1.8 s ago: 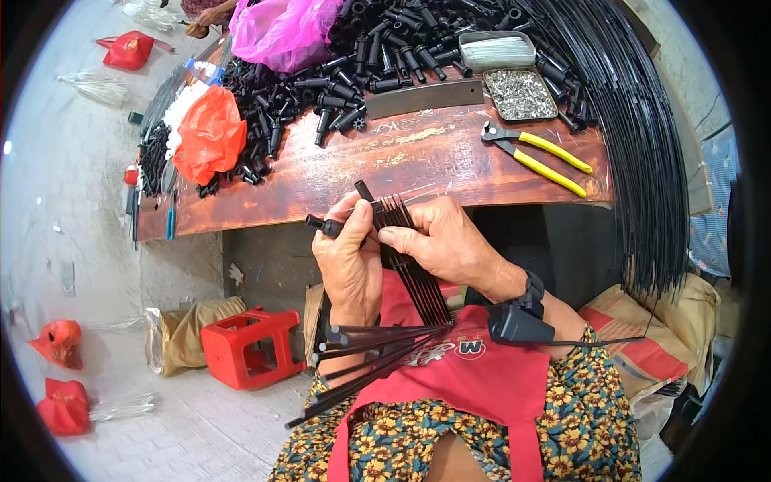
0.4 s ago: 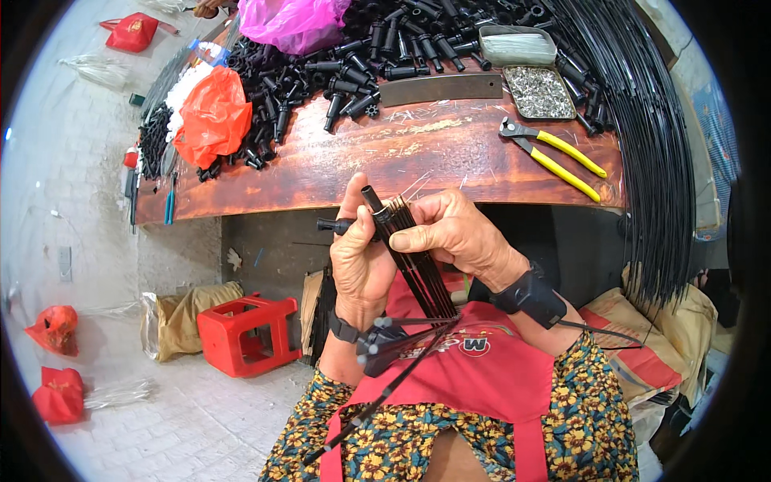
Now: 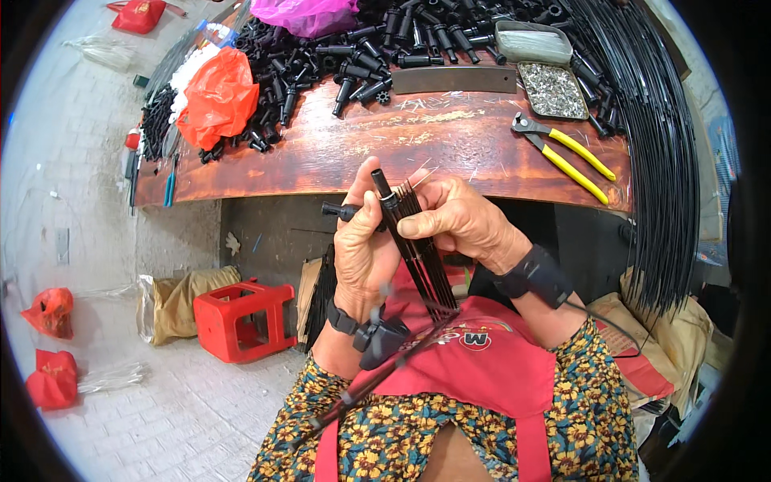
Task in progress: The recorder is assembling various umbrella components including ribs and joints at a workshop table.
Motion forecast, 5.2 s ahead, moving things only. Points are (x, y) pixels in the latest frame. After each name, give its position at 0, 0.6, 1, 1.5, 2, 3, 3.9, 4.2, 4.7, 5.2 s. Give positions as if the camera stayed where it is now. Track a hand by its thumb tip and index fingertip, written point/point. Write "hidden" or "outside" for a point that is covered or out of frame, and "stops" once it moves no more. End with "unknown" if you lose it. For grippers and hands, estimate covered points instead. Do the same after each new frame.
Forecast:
black umbrella rib bundle with shaft: (419, 259) (413, 257) (402, 267) (407, 266) (409, 273) (405, 275) (408, 273) (407, 269) (395, 273) (397, 269)
black plastic umbrella runner: (341, 211) (331, 214) (337, 223) (335, 212) (337, 151) (361, 162) (357, 187) (362, 180) (358, 184) (359, 176)
left hand: (368, 198)/(370, 158) (357, 201)/(351, 163) (373, 228)/(369, 173) (365, 216)/(363, 181) (328, 150)/(342, 132) (367, 169)/(375, 149) (355, 205)/(362, 123) (365, 200)/(372, 124) (359, 216)/(369, 136) (366, 221)/(383, 164)
right hand: (400, 227)/(409, 227) (393, 219)/(394, 208) (388, 229)/(375, 198) (393, 223)/(382, 201) (396, 230)/(389, 215) (393, 232)/(389, 215) (397, 228)/(390, 214) (396, 227)/(387, 214) (394, 225)/(384, 211) (394, 223)/(383, 207)

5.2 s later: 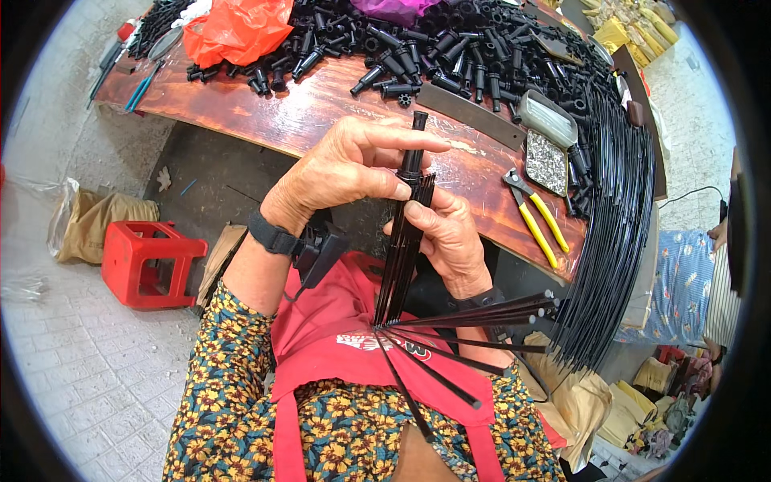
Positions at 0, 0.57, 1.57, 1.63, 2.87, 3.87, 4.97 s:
black umbrella rib bundle with shaft: (404, 253) (426, 245) (448, 242) (450, 243) (424, 271) (430, 265) (392, 302)
black plastic umbrella runner: (413, 148) (431, 143) (447, 138) (449, 139) (444, 158) (448, 153) (401, 179)
left hand: (398, 194)/(443, 149) (412, 197)/(445, 138) (418, 169)/(406, 89) (424, 189)/(399, 83) (440, 198)/(432, 176) (442, 192)/(441, 177) (398, 217)/(411, 207)
right hand: (411, 208)/(401, 189) (425, 205)/(411, 193) (445, 196)/(431, 181) (446, 195)/(433, 180) (426, 237)/(432, 240) (449, 221)/(433, 240) (400, 255)/(396, 270)

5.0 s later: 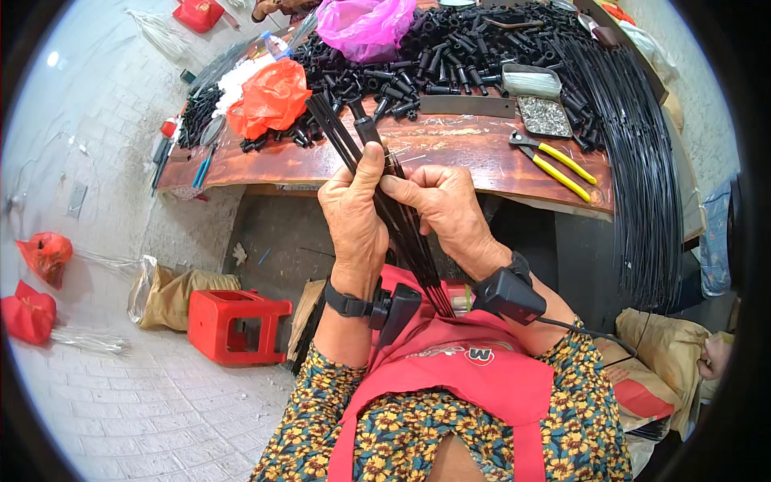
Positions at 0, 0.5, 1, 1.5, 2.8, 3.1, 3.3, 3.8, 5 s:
black umbrella rib bundle with shaft: (398, 223) (408, 214) (402, 210) (398, 195) (397, 191) (395, 190) stops
left hand: (368, 150)/(386, 151) (375, 147)/(397, 151) (367, 148)/(390, 145) (357, 142)/(392, 137) (352, 150)/(402, 147) (349, 151)/(402, 152) (352, 147)/(400, 148) (348, 150)/(396, 147) (357, 146)/(406, 138)
right hand: (388, 182)/(399, 203) (392, 178)/(396, 180) (396, 177)/(402, 186) (391, 175)/(404, 181) (398, 175)/(405, 167) (395, 179)/(406, 164) (396, 173)/(405, 159) (392, 172)/(391, 162) (410, 155)/(413, 175)

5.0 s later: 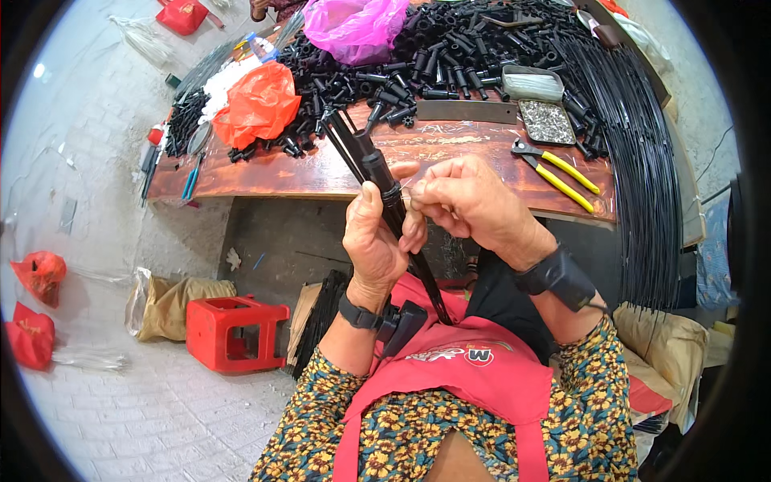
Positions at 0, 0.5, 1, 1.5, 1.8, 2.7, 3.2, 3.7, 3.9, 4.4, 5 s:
black umbrella rib bundle with shaft: (398, 224) (397, 219) (414, 216) (401, 209) (400, 213) (405, 206) (426, 223) (436, 228) (428, 221) (428, 219) (433, 214)
black plastic umbrella runner: (377, 166) (379, 163) (380, 156) (380, 154) (383, 157) (394, 157) (422, 181) (428, 184) (421, 179) (422, 177) (423, 169)
yellow-handled cutting pliers: (553, 170) (553, 170) (532, 163) (520, 197) (458, 205) (471, 189) (499, 245) (500, 256) (497, 218) (500, 220) (488, 231)
left hand: (358, 182)/(412, 168) (362, 182)/(407, 172) (363, 173)/(414, 189) (343, 161)/(422, 159) (343, 163)/(429, 170) (351, 160)/(437, 170) (466, 221)/(456, 186) (478, 233)/(468, 198) (472, 233)/(465, 193) (466, 226)/(464, 197) (381, 170)/(471, 195)
right hand: (418, 194)/(421, 214) (433, 197)/(438, 194) (521, 181)/(543, 160) (515, 221)/(504, 204) (481, 222)/(469, 173) (491, 185)/(480, 153) (517, 290)/(483, 269) (508, 287)/(499, 265) (511, 231)/(511, 195) (509, 241)/(527, 208) (512, 240)/(518, 215)

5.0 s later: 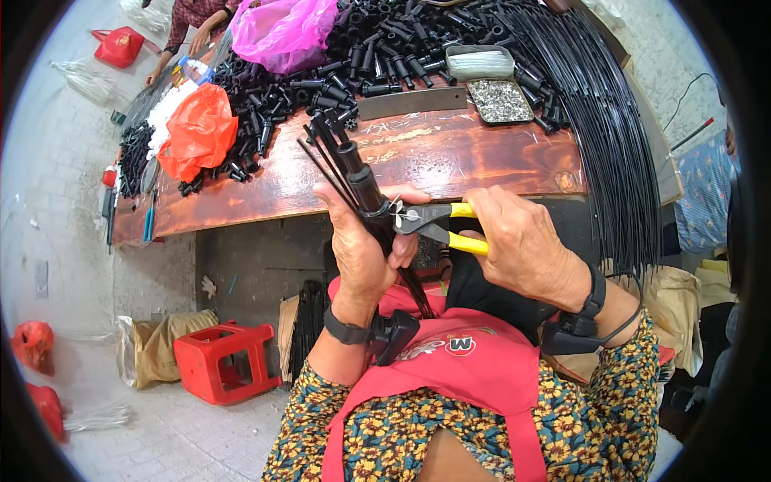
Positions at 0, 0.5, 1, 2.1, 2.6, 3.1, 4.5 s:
black umbrella rib bundle with shaft: (382, 229) (385, 225) (358, 229) (364, 234) (377, 245) (395, 246) (375, 224)
black plastic umbrella runner: (363, 182) (367, 176) (331, 180) (345, 188) (363, 200) (385, 202) (359, 173)
yellow-handled cutting pliers: (451, 225) (453, 198) (425, 194) (449, 188) (463, 201) (476, 244) (445, 205)
left hand: (316, 194)/(422, 197) (329, 181)/(426, 183) (283, 191)/(385, 160) (290, 202)/(385, 158) (421, 241)/(412, 187) (432, 253)/(433, 192) (306, 179)/(413, 176)
right hand: (476, 236)/(478, 209) (498, 196)/(498, 181) (466, 206)/(451, 179) (479, 207)/(468, 177) (495, 235)/(476, 186) (501, 285)/(486, 271) (474, 233)/(458, 161)

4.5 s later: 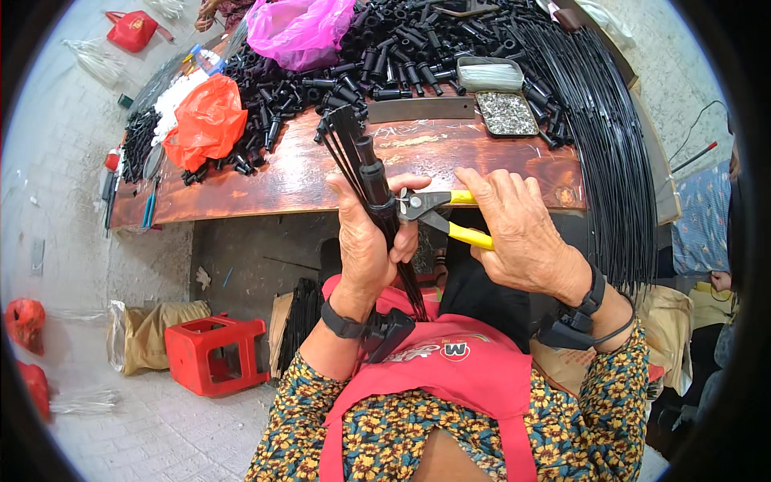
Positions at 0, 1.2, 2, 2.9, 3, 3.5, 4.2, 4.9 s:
black umbrella rib bundle with shaft: (387, 227) (364, 189) hidden (397, 210) (391, 206) (393, 200) (388, 200) (387, 198)
black plastic umbrella runner: (375, 177) hidden hidden (386, 154) (380, 153) (379, 149) stops
yellow-handled cutting pliers: (452, 213) (500, 100) (526, 88) (480, 139) (478, 136) (476, 131) (456, 138) (464, 136)
left hand: (324, 179)/(424, 183) (370, 201)/(344, 163) (387, 189)/(346, 148) (431, 181)/(426, 171) (422, 181)/(418, 174) (419, 172)/(419, 162) (336, 155)/(410, 144) (338, 154)/(410, 144)
right hand: (476, 241)/(467, 173) (514, 116)/(504, 97) (527, 114)/(525, 109) (445, 177)/(441, 152) (435, 177)/(434, 151) (438, 169)/(436, 146) (412, 165)/(413, 143) (409, 164)/(409, 148)

